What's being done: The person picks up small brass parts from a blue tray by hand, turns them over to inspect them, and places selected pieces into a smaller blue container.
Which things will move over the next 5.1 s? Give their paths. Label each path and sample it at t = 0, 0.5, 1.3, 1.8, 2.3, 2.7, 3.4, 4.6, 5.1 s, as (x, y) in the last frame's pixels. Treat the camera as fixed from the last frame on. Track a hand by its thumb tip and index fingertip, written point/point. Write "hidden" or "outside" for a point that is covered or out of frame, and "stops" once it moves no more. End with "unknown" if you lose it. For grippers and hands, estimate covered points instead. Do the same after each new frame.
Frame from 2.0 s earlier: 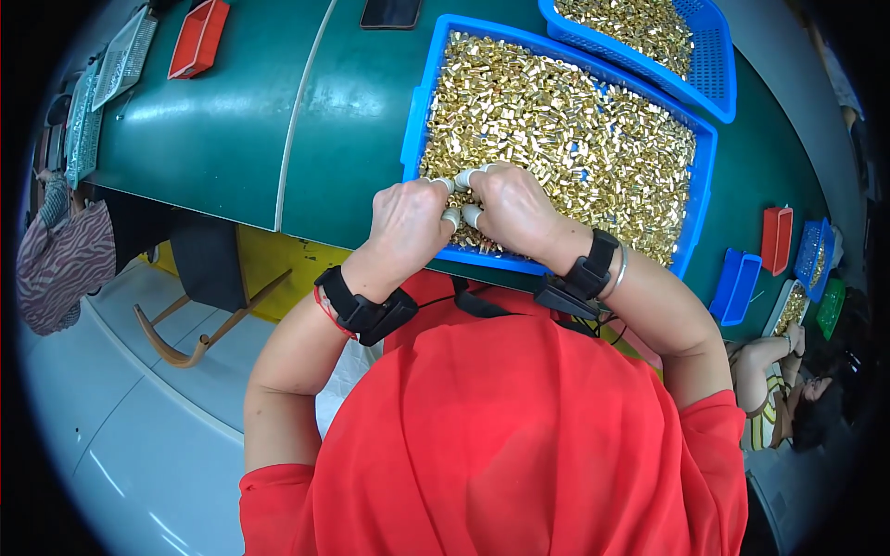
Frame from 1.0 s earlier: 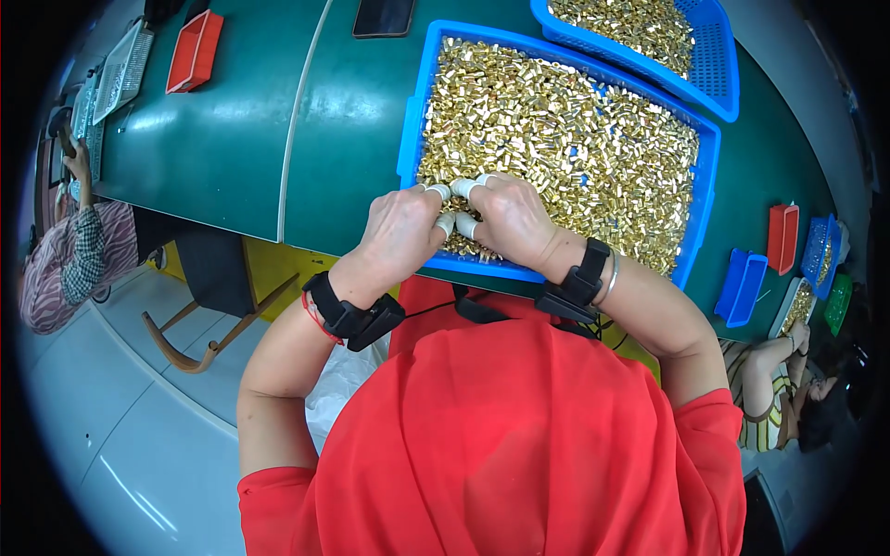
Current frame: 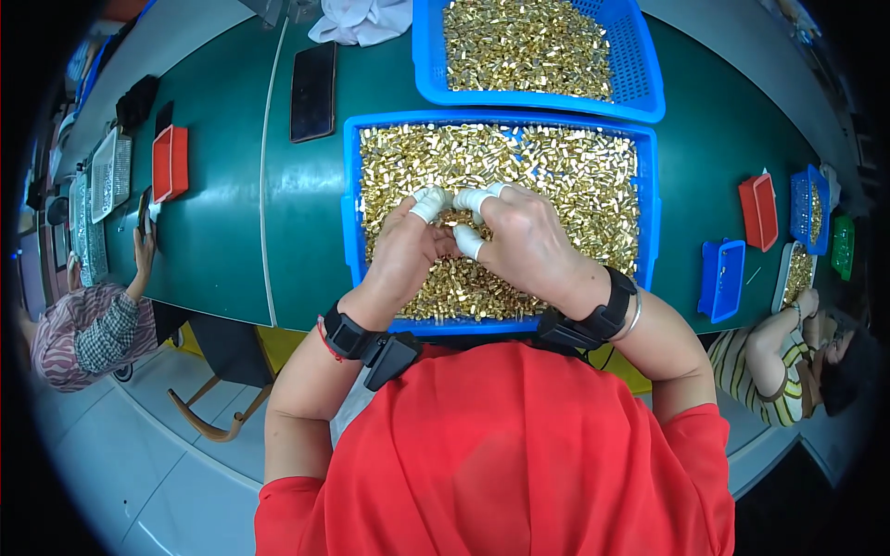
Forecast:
first handful of small brass parts: (451, 221) (475, 211) (497, 195) hidden hidden hidden hidden hidden hidden
left hand: (437, 196)/(454, 195) (465, 179)/(481, 178) (478, 193)/(501, 174) (461, 34)/(473, 31) (396, 249)/(393, 232) (395, 249)/(391, 240) (399, 251)/(392, 249) (396, 255)/(394, 242) (408, 258)/(409, 233)
right hand: (464, 228)/(463, 201) (492, 187)/(483, 186) (540, 171)/(509, 164) (539, 32)/(546, 20) (437, 241)/(430, 227) (438, 230)/(435, 222) (432, 240)/(427, 223) (421, 249)/(418, 230) (429, 258)/(422, 233)

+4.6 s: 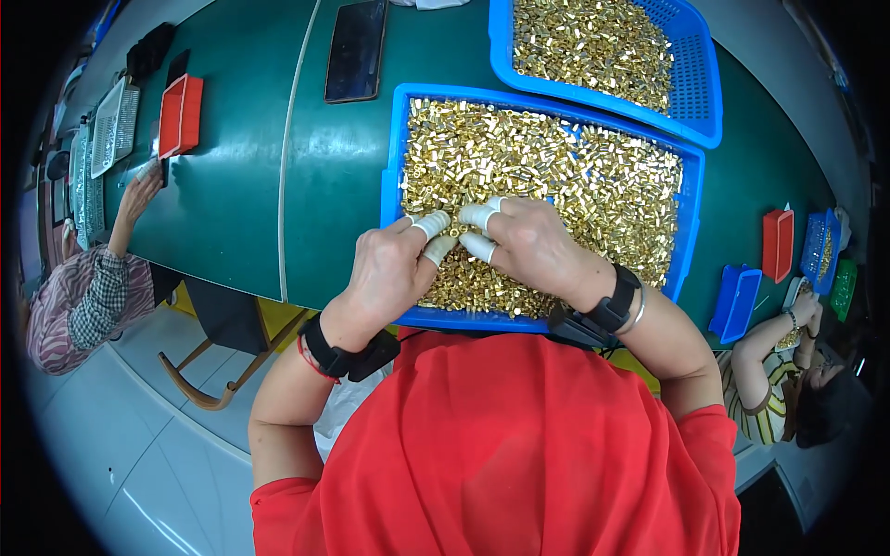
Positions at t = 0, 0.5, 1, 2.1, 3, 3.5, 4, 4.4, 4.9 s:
second handful of small brass parts: (456, 229) (469, 236) (471, 229) hidden (560, 207) hidden hidden hidden hidden
left hand: (441, 242)/(438, 228) (458, 249)/(460, 222) (463, 240)/(475, 210) (438, 191)/(485, 191) (448, 165)/(496, 177) (492, 72)/(495, 57) (414, 245)/(410, 240) stops
right hand: (469, 240)/(468, 219) (478, 251)/(475, 223) (489, 248)/(485, 220) (515, 242)/(501, 220) (565, 181)/(543, 193) (631, 85)/(607, 78) (456, 235)/(452, 222) (452, 241)/(452, 228) (450, 243)/(449, 230)

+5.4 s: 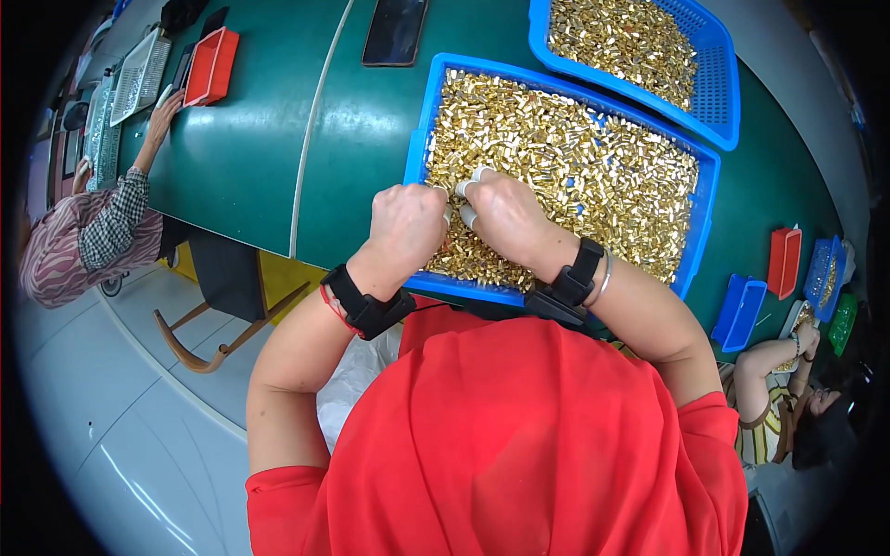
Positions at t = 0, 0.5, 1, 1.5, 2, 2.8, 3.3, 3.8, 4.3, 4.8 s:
left hand: (430, 214)/(428, 217) (434, 212)/(433, 215) (442, 198)/(438, 203) (444, 222)/(443, 217) (434, 225)/(434, 225) (441, 225)/(437, 221) (443, 229)/(454, 213) (405, 225)/(424, 222) (431, 246)/(432, 249) (413, 230)/(422, 246)
right hand: (468, 212)/(473, 202) (467, 212)/(474, 201) (465, 206)/(465, 187) (483, 218)/(473, 202) (473, 222)/(477, 215) (475, 222)/(480, 215) (470, 235)/(472, 211) (490, 217)/(482, 200) (474, 232)/(474, 224) (465, 232)/(468, 223)

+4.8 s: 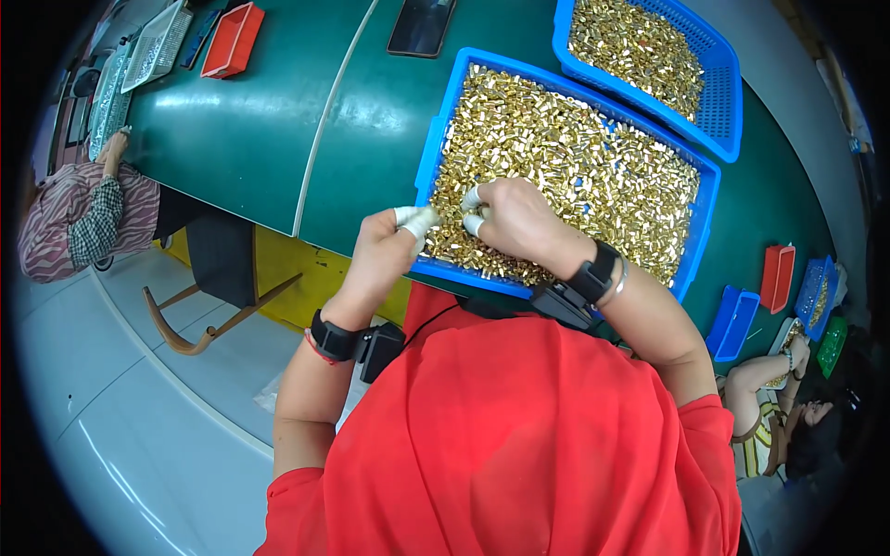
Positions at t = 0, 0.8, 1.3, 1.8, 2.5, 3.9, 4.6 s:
left hand: (422, 215)/(429, 232) (399, 200)/(408, 226) (391, 201)/(401, 223) (390, 207)/(402, 231) (393, 212)/(407, 234) (388, 212)/(402, 230) (386, 212)/(401, 228)
right hand: (472, 223)/(475, 215) (459, 217)/(454, 203) (456, 223)/(455, 211) (452, 222)/(455, 211) (460, 207)/(466, 200) (434, 231)/(444, 212) (433, 231)/(445, 216)

